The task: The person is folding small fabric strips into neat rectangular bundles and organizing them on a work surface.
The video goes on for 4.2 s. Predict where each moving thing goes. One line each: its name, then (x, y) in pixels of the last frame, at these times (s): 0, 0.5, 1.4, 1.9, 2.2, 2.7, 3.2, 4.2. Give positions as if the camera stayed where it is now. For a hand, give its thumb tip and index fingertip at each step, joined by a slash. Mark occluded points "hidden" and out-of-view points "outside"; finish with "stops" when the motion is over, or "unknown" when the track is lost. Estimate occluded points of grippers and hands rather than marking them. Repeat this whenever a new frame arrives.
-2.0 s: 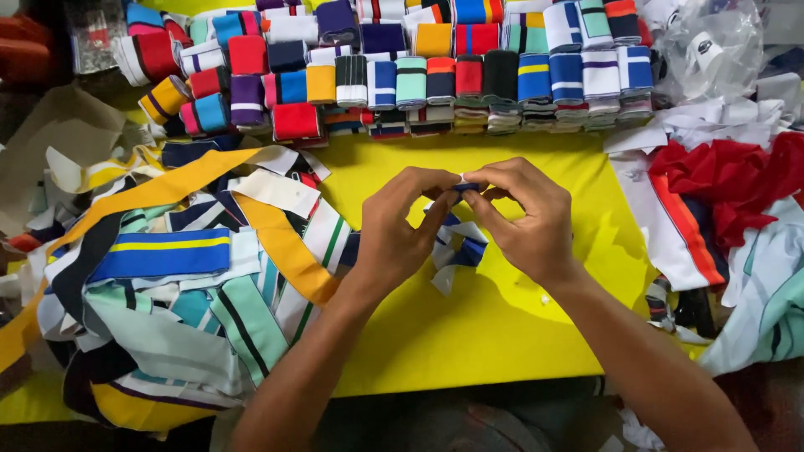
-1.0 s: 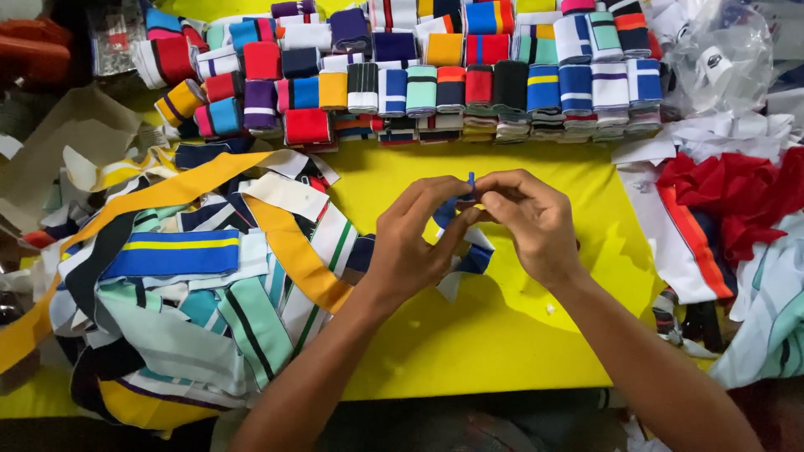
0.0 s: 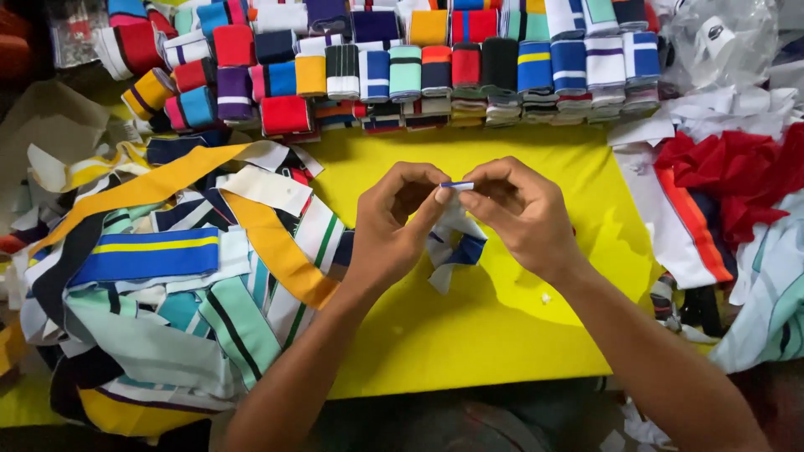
blue and white fabric strip: (457, 192) (458, 191) (459, 204) (457, 198) (460, 192) (456, 185) (461, 209) (458, 188)
left hand: (447, 192)/(446, 170) (453, 201)/(457, 182) (434, 196)/(450, 178) (449, 202)/(457, 178) (452, 204)/(458, 183) (444, 197)/(450, 176) (438, 205)/(456, 197) (450, 199)/(451, 177)

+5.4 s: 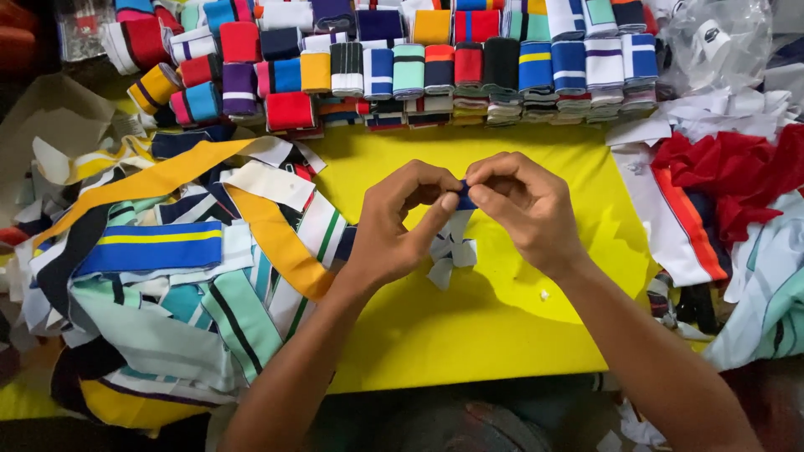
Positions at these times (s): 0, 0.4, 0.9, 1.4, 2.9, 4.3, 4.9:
blue and white fabric strip: (464, 201) (457, 184) (460, 190) (461, 200) (462, 180) stops
left hand: (447, 198)/(462, 182) (449, 193)/(455, 165) (448, 196)/(452, 169) stops

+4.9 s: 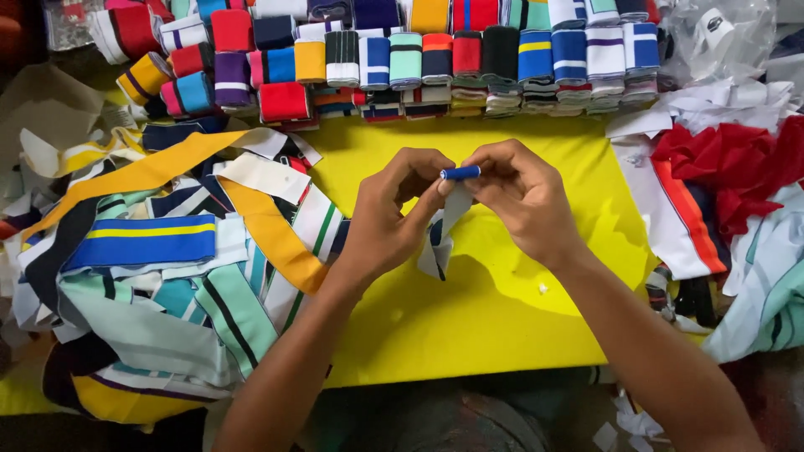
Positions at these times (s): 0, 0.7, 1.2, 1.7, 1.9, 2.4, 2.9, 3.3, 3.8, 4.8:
blue and white fabric strip: (460, 176) (456, 176) (459, 172) (459, 174) (458, 173) (458, 179) (458, 178) (462, 193) (460, 178) (466, 169)
left hand: (448, 189)/(454, 163) (443, 183)/(451, 159) (453, 187)/(454, 166) (446, 183)/(453, 168) (444, 183)/(453, 168) (444, 179)/(451, 163) (444, 185)/(453, 164) (438, 187)/(453, 173) (451, 191)/(453, 164) (467, 203)/(458, 181)

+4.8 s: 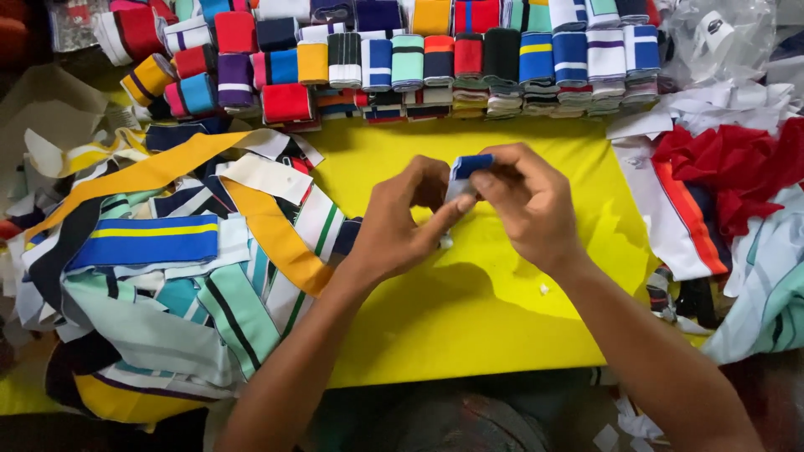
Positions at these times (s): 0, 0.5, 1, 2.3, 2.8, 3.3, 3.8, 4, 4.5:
blue and white fabric strip: (469, 169) (555, 129) (507, 149) (461, 186) (461, 177) (459, 173) (459, 174) (458, 173) (463, 185)
left hand: (470, 203)/(460, 181) (468, 233)/(481, 236) (481, 226)/(485, 198) (446, 184)/(449, 159) (458, 190)/(460, 162) (454, 188)/(458, 161) (448, 187)/(452, 161) (446, 187)/(450, 161) (438, 186)/(451, 167)
right hand: (485, 174)/(482, 161) (589, 112)/(593, 102) (524, 146)/(532, 129) (487, 187)/(471, 167) (474, 182)/(476, 163) (470, 184)/(456, 142) (471, 184)/(472, 165) (468, 186)/(466, 168) (478, 189)/(474, 170)

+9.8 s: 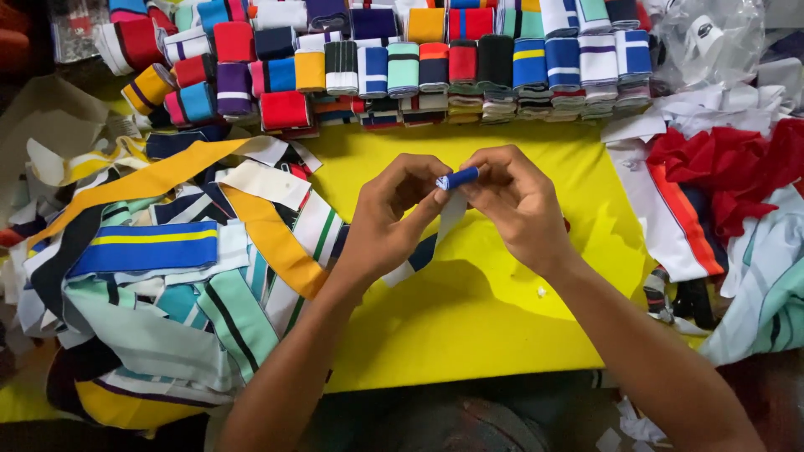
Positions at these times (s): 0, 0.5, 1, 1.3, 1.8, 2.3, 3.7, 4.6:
left hand: (445, 195)/(449, 168) (432, 179)/(441, 161) (444, 181)/(443, 158) (444, 188)/(444, 168) (443, 189)/(441, 168) (448, 191)/(443, 165) (440, 184)/(445, 165) (446, 192)/(447, 168)
right hand: (469, 194)/(468, 168) (483, 187)/(469, 173) (461, 187)/(456, 174) (460, 187)/(453, 179) (465, 188)/(459, 174) (468, 187)/(463, 171) (479, 188)/(467, 166) (463, 190)/(464, 175)

